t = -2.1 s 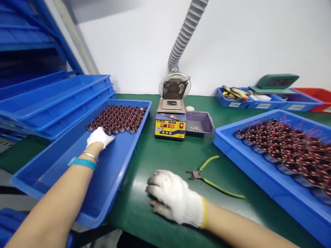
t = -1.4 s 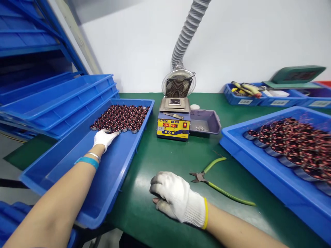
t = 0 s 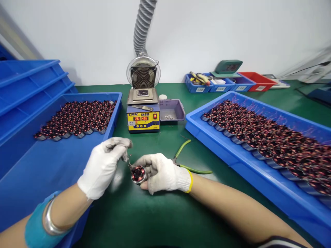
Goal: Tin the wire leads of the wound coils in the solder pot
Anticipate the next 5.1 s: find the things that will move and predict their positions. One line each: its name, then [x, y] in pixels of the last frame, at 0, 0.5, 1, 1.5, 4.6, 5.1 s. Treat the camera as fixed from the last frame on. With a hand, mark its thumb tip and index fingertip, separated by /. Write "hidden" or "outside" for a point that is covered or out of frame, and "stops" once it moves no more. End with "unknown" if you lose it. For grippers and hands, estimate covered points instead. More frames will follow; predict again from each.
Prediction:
copper-wound coil with wire leads: [138, 174] [140, 170] [138, 175] [140, 169] outside hidden
left hand: [129, 144]/[129, 144] [138, 171]/[138, 160] [120, 136]/[117, 138] [135, 149]/[132, 151] unknown
right hand: [140, 191]/[132, 169] [143, 187]/[133, 169] [141, 191]/[133, 170] [141, 187]/[136, 166] outside unknown

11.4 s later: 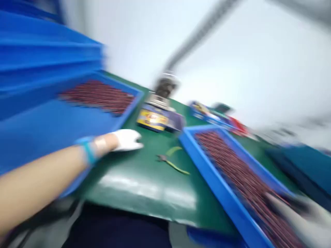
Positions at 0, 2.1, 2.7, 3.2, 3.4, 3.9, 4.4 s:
copper-wound coil with wire leads: hidden hidden [151, 127] [155, 132] [154, 134] [156, 131] [175, 101]

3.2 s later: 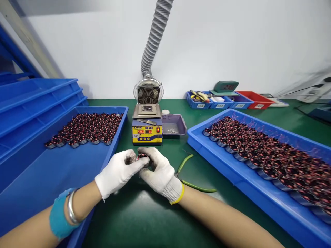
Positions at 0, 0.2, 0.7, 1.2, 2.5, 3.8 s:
copper-wound coil with wire leads: [142, 160] [141, 164] [145, 158] [159, 109] [157, 97] [157, 99]
left hand: [147, 158]/[133, 165] [141, 159]/[130, 172] [110, 133]/[116, 144] [139, 147]/[135, 157] [140, 149]/[136, 160] [141, 151]/[136, 162]
right hand: [140, 168]/[137, 149] [136, 172]/[134, 153] [139, 166]/[140, 146] [157, 114]/[156, 103] [159, 101]/[154, 95] [160, 105]/[157, 101]

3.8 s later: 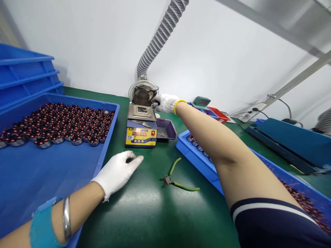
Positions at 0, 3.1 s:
right hand: [158, 109]/[154, 104] [157, 98]/[159, 105]

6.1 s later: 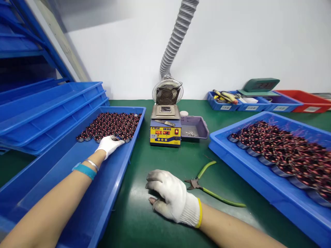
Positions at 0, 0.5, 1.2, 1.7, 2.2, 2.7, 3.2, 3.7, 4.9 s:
copper-wound coil with wire leads: [116, 138] [162, 165] [164, 167] [165, 167] [165, 167] [165, 167] [165, 167] [161, 174] [177, 92]
left hand: [127, 139]/[122, 139] [176, 175]/[162, 161] [146, 137]/[145, 139] [147, 141]/[142, 141] [167, 163]/[160, 161] [164, 159]/[159, 160] [162, 158]/[158, 152] [148, 142]/[148, 145] [156, 147]/[155, 152]
right hand: [153, 199]/[148, 188] [161, 170]/[160, 156] [159, 174]/[162, 156] [159, 174]/[162, 157] [160, 171]/[162, 156] [159, 171]/[162, 157] [160, 172]/[162, 157] [159, 179]/[157, 161] [170, 94]/[176, 98]

